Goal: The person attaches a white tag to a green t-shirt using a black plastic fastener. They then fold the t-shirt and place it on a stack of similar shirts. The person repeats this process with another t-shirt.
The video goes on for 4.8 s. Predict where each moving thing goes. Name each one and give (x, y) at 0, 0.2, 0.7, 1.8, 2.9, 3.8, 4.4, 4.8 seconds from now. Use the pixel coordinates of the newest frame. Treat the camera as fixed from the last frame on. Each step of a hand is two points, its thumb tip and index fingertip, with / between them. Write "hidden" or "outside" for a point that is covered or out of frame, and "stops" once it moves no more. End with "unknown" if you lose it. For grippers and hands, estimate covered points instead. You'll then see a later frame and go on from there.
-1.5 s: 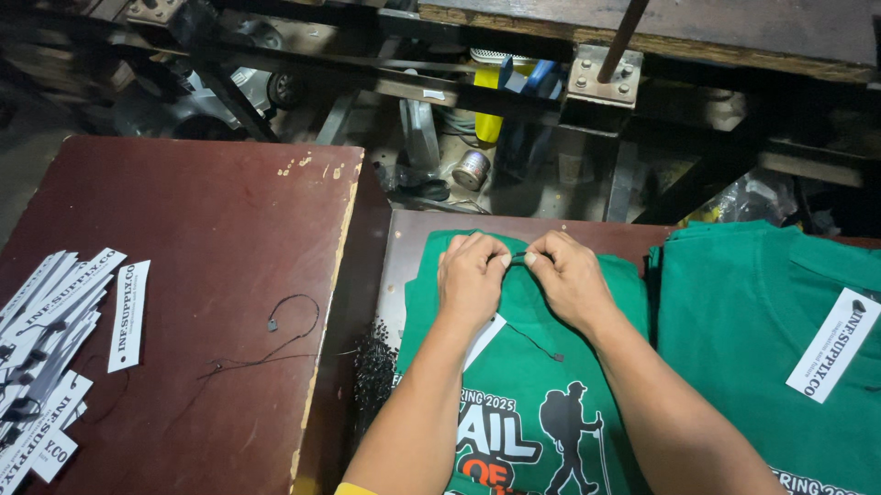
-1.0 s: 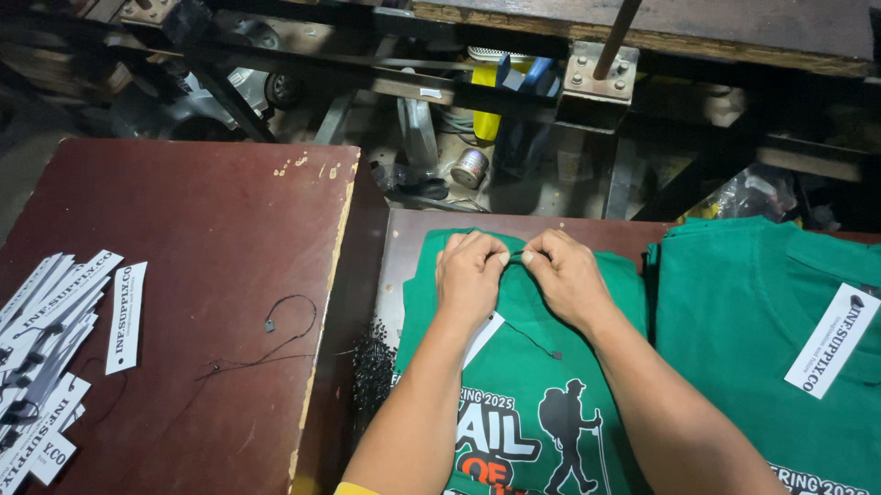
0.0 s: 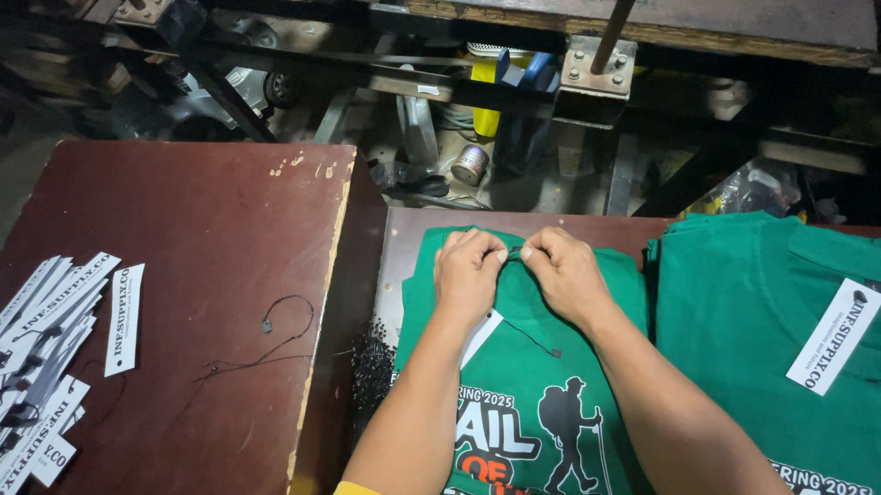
right hand: (524, 250)/(529, 257) (524, 250)/(527, 256) (521, 250)/(522, 255) (527, 249)/(524, 249) (524, 252)/(522, 252) (518, 258)/(520, 259) (520, 265)/(523, 263) (515, 266)/(520, 265)

